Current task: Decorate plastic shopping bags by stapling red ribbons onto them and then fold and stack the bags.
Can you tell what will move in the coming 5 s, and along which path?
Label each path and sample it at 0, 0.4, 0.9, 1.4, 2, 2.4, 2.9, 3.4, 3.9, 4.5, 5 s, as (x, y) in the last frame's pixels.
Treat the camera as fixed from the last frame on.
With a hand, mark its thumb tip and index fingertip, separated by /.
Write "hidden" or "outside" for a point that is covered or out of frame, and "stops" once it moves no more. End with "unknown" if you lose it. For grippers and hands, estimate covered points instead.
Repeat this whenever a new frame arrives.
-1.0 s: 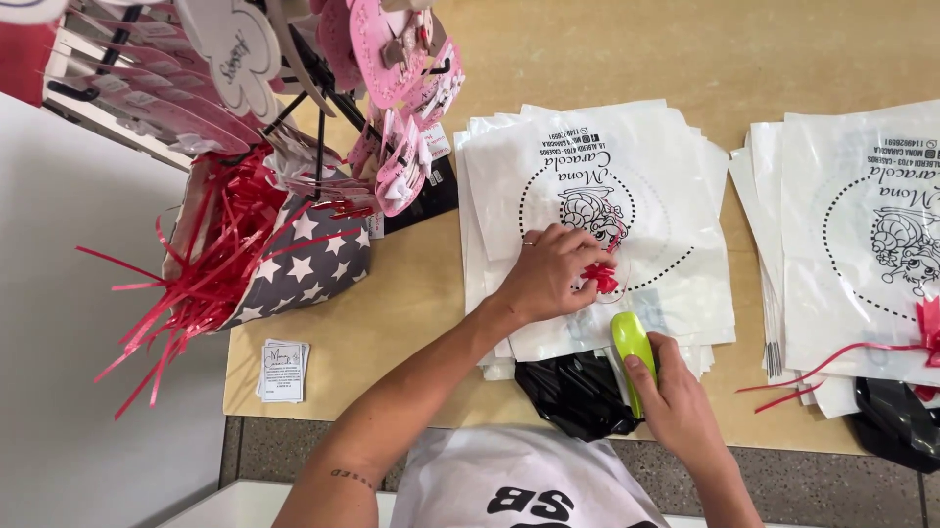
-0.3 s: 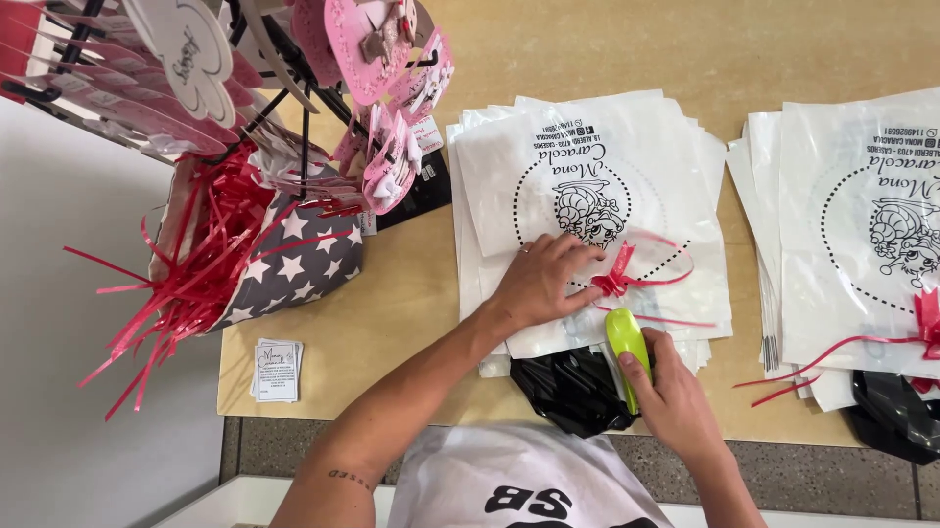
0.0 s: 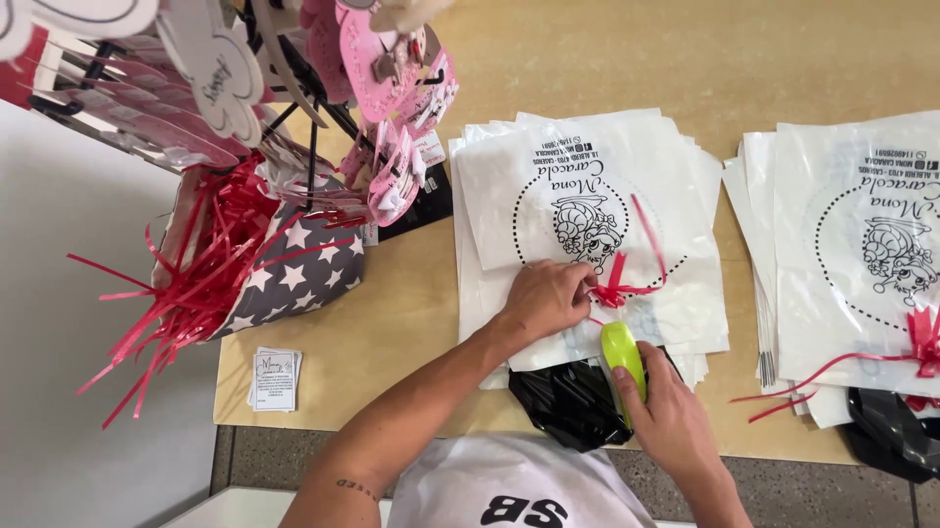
lime green stapler: (624, 367) (638, 370) (638, 370) (638, 370) (638, 370) (638, 370) (638, 370) (640, 361) (634, 354) stops
left hand: (583, 298)/(592, 286) (593, 297)/(586, 288) (577, 288)/(583, 282) (560, 300)/(571, 294) (608, 323)/(606, 313) (606, 322)/(599, 315) (602, 320)/(603, 317) (598, 322)/(614, 317) (607, 330)/(609, 317) (608, 318)/(606, 312) (607, 308)/(608, 302)
right hand: (620, 368)/(632, 351) (636, 328)/(640, 321) (623, 293)/(622, 295) (623, 307)/(621, 311) (626, 306)/(624, 320) (627, 308)/(625, 321) (641, 312)/(638, 306) (622, 370)/(644, 330) (614, 364)/(635, 325) (611, 362)/(638, 323) (610, 359)/(637, 316)

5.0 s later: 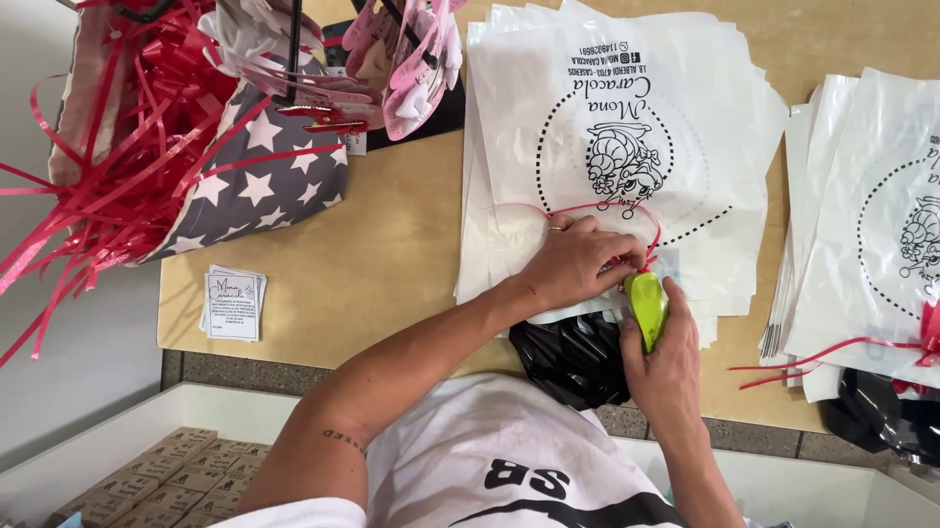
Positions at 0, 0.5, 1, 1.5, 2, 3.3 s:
left hand: (636, 270)/(636, 263) (632, 273)/(641, 270) (627, 273)/(637, 270) (625, 277)/(637, 275) stops
right hand: (628, 325)/(667, 282) (629, 323)/(648, 285) (620, 314)/(642, 287) (622, 312)/(643, 299) stops

